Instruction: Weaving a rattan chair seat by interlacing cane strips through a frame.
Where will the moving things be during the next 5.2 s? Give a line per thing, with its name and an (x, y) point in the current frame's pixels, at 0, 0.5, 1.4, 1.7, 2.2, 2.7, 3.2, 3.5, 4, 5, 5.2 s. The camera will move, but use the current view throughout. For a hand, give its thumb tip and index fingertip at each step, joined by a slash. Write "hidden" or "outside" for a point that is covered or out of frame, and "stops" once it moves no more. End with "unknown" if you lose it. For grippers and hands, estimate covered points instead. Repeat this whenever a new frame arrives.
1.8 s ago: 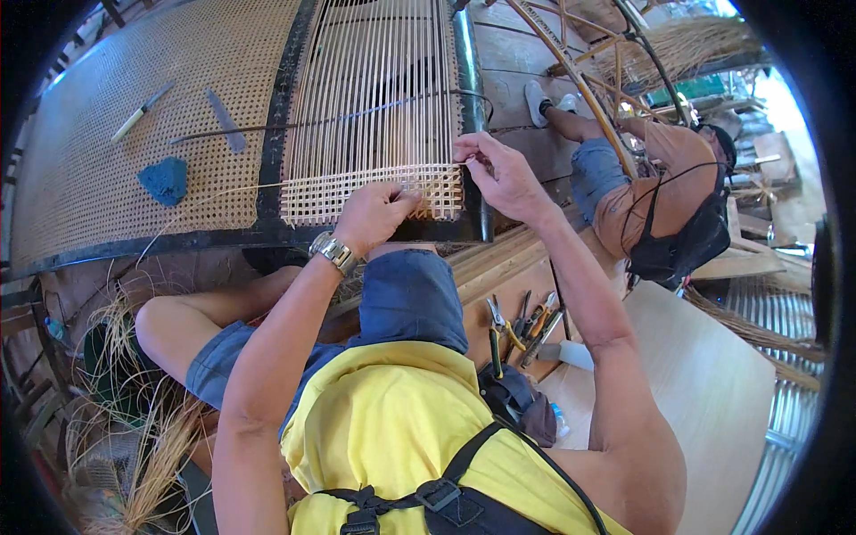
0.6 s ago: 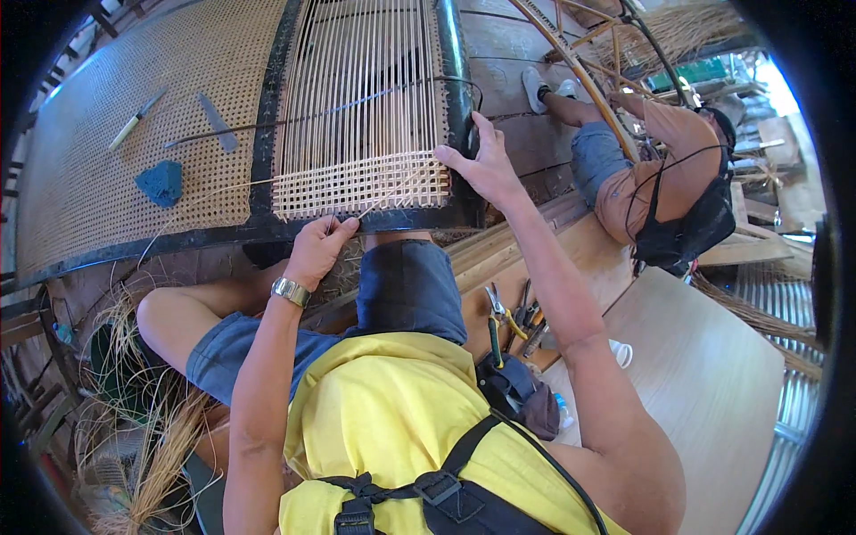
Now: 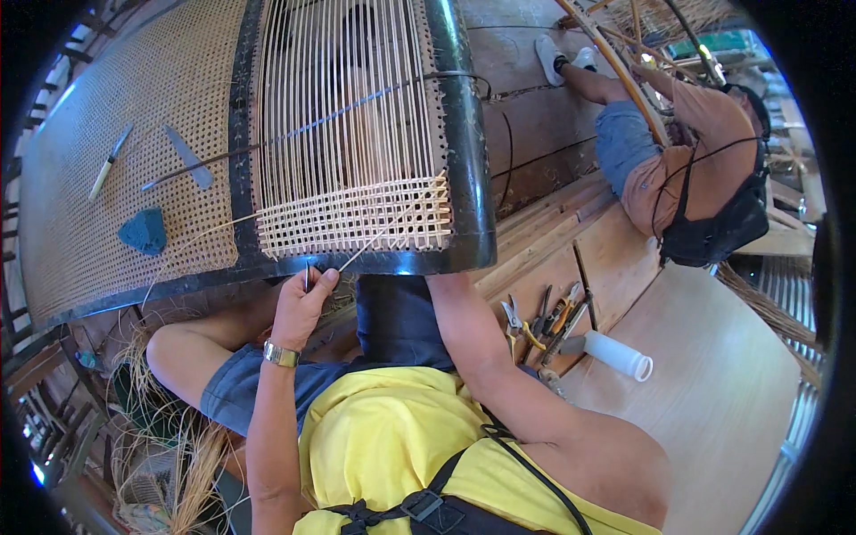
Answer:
flat pointed metal blade: (306, 280) (304, 277) (256, 306) (312, 293) (391, 275) (395, 254) (399, 236) (397, 250) (386, 262) (365, 287) (387, 280)
short cane strip: (368, 245) (366, 248) (322, 276) (349, 190) (416, 192) (416, 196) (414, 199) (416, 197) (416, 191) (385, 207) (408, 209)
left hand: (335, 274)/(325, 296) (331, 273)/(324, 294) (284, 302)/(285, 314) (295, 241)/(301, 256) (404, 242)/(414, 247) (415, 223)/(419, 233) (401, 229)/(406, 233) (406, 226)/(413, 237) (418, 199)/(402, 234) (376, 249)/(380, 255) (402, 243)/(406, 251)
right hand: (430, 196)/(404, 189) (461, 198)/(439, 192) (375, 225)/(358, 210) (397, 177)/(400, 180) (432, 174)/(430, 162) (425, 182)/(424, 170) (417, 188)/(416, 175) (416, 186)/(414, 175) (431, 186)/(426, 179) (397, 185)/(398, 176) (414, 193)/(415, 183)

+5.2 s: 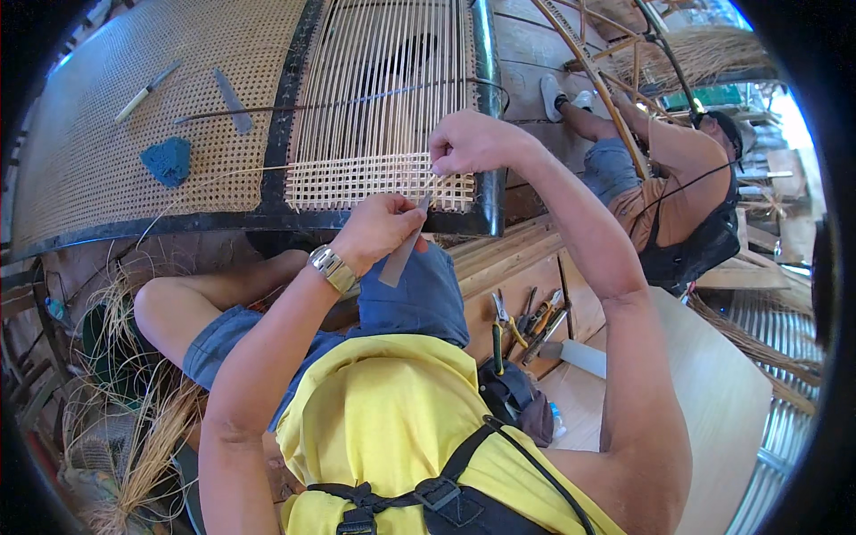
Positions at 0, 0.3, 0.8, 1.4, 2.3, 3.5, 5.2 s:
flat pointed metal blade: (405, 242) (400, 226) (403, 226) (380, 220) (341, 211) (401, 236) (379, 212)
short cane strip: (433, 183) (434, 180) (436, 181) (434, 178) (396, 181) (424, 189) (403, 209)
left hand: (425, 210)/(425, 220) (426, 203)/(424, 213) (432, 197)/(431, 209) (433, 185)/(413, 216) (341, 214)/(325, 232) (415, 211)/(413, 230) (385, 215)/(363, 215)
right hand: (442, 169)/(442, 163) (440, 164)/(445, 156) (438, 172)/(440, 161) (444, 179)/(440, 170) (404, 174)/(407, 170) (431, 172)/(432, 164) (494, 151)/(505, 138)

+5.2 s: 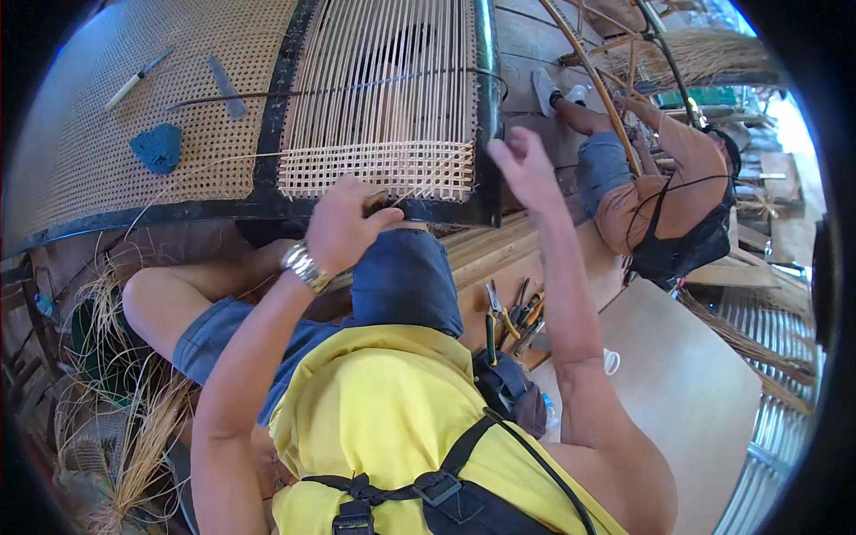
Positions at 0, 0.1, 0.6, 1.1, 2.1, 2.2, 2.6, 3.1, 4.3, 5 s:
flat pointed metal blade: (374, 201) (383, 198) (371, 193) (303, 221) hidden hidden hidden hidden hidden hidden
snips with green and yellow handles: (496, 318) (496, 318) (496, 318) (496, 318) (481, 254) (477, 251) (467, 236) (464, 234) (496, 320) (496, 320)
short cane strip: (400, 198) (407, 192) (407, 186) (360, 209) (401, 207) (400, 207) (397, 206) (393, 209) (404, 191) hidden
left hand: (381, 204)/(359, 204) (407, 207)/(383, 205) (393, 197)/(372, 213) (329, 230)/(314, 242) (394, 216)/(386, 212) (394, 216)/(386, 212) (386, 215)/(380, 215) (387, 215)/(381, 216) (401, 201)/(400, 198) (358, 237)/(355, 239)
right hand: (492, 142)/(503, 129) (482, 155)/(499, 140) (488, 157)/(509, 138) (501, 295)/(529, 275) (447, 249)/(463, 263) (444, 246)/(462, 262) (430, 235)/(462, 252) (428, 238)/(459, 240) (418, 194)/(416, 185) (417, 192)/(420, 183)

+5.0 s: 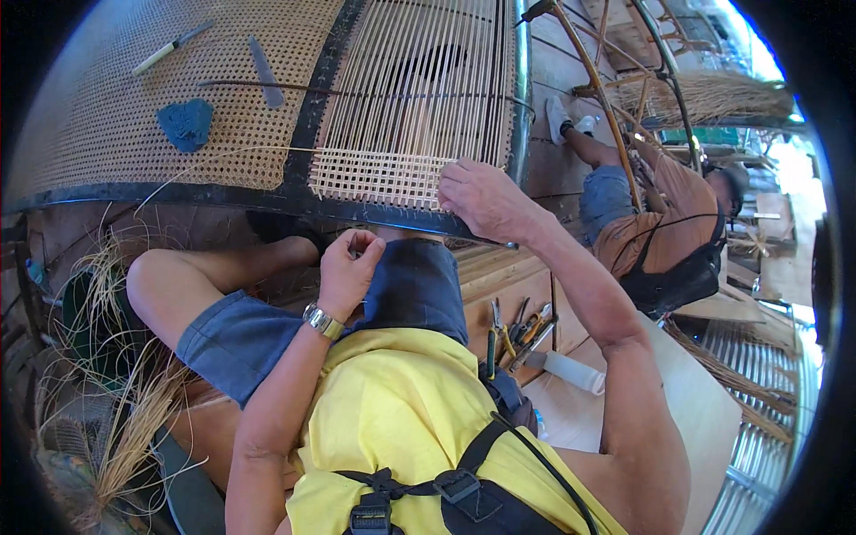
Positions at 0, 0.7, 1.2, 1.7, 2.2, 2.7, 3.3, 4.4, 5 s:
flat pointed metal blade: hidden hidden hidden hidden hidden (403, 202) hidden (447, 156) (448, 147)
left hand: (380, 243)/(376, 245) (378, 242)/(374, 246) (380, 248)/(376, 252) (385, 250)/(380, 252) (406, 228)/(399, 233) (431, 213)/(408, 214) (472, 168)/(462, 169) (479, 173)/(455, 169) (476, 167)/(454, 162)
right hand: (447, 206)/(450, 199) (450, 203)/(438, 205) (450, 209)/(439, 211) (438, 207)/(432, 200) (431, 216)/(422, 202) (501, 177)/(518, 173) (490, 193)/(472, 177) (462, 183)/(445, 174) (488, 211)/(484, 212)

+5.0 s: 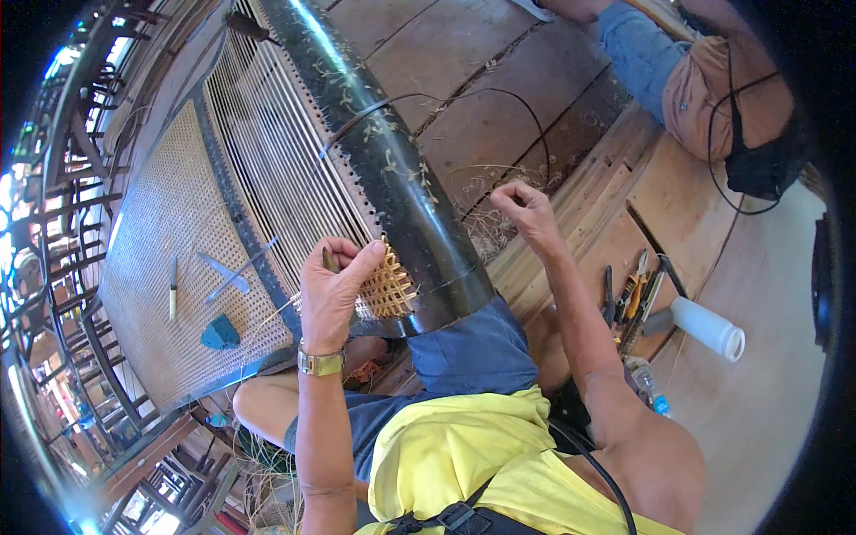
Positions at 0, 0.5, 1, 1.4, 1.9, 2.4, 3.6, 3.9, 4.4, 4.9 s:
flat pointed metal blade: (330, 259) (337, 278) (334, 282) (331, 268) hidden hidden (416, 172) (415, 186) (394, 196) (468, 277)
long cane strip: (273, 316) (273, 316) (273, 316) (273, 316) (273, 316) (266, 324) (293, 323) (292, 314) (295, 307) (214, 347)
left hand: (376, 245)/(360, 252) (376, 247)/(359, 256) (351, 236)/(356, 255) (358, 239)/(361, 254) (351, 291)/(330, 281) (291, 300)/(282, 299) (291, 307)/(286, 314) (283, 303)/(280, 314) (278, 297)/(277, 308) (168, 395)/(167, 399)
right hand: (493, 202)/(492, 205) (406, 230)/(381, 232) (413, 230)/(390, 231) (418, 245)/(402, 235) (463, 255)/(455, 239) (569, 207)/(568, 188) (359, 211)/(369, 209) (359, 232)/(375, 227) (350, 243)/(371, 239) (414, 322)/(415, 323)

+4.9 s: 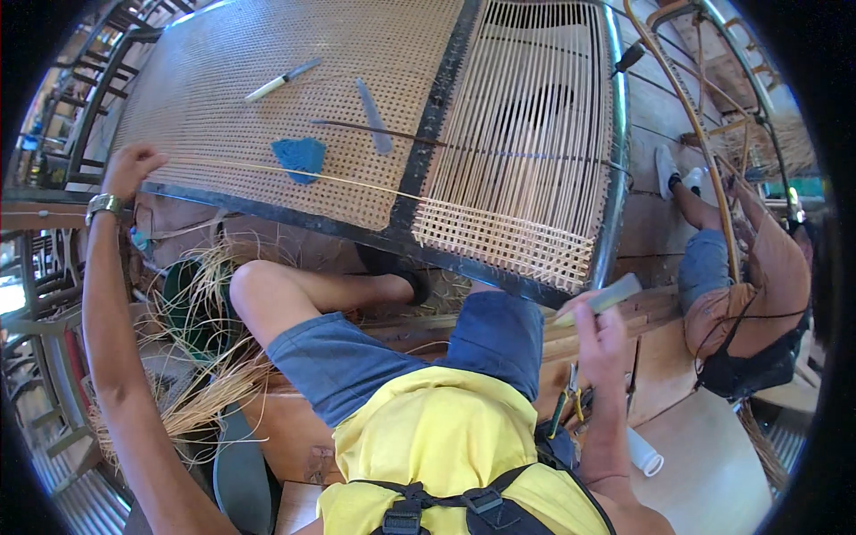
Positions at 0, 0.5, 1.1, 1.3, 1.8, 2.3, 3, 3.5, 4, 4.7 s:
flat pointed metal blade: (598, 300) (404, 169) (400, 175) (412, 178) (329, 115) (289, 115) stops
blue sponge: (300, 159) (300, 159) (370, 113) (492, 185) (475, 198) (420, 190) (170, 143) (325, 172) (451, 212) (639, 204)
long cane strip: (247, 166) (206, 166) (327, 189) (327, 189) (327, 189) (404, 184) (386, 183) (374, 177) (270, 175) (299, 197)
left hand: (166, 158)/(156, 163) (100, 185)/(95, 188) (221, 212)/(208, 195) (394, 181)/(388, 162) (349, 127)/(341, 119) (368, 180)/(372, 170) (376, 174)/(360, 171) (340, 155)/(342, 165) (153, 176)/(165, 178) (456, 309)/(472, 298)
right hand: (579, 299)/(570, 301) (401, 169)/(410, 158) (359, 140)/(384, 87) (482, 198)/(509, 144) (481, 213)/(494, 178) (423, 219)/(422, 172) (196, 168)/(193, 149) (715, 191)/(713, 157) (465, 221)/(467, 183) (630, 217)/(633, 205)

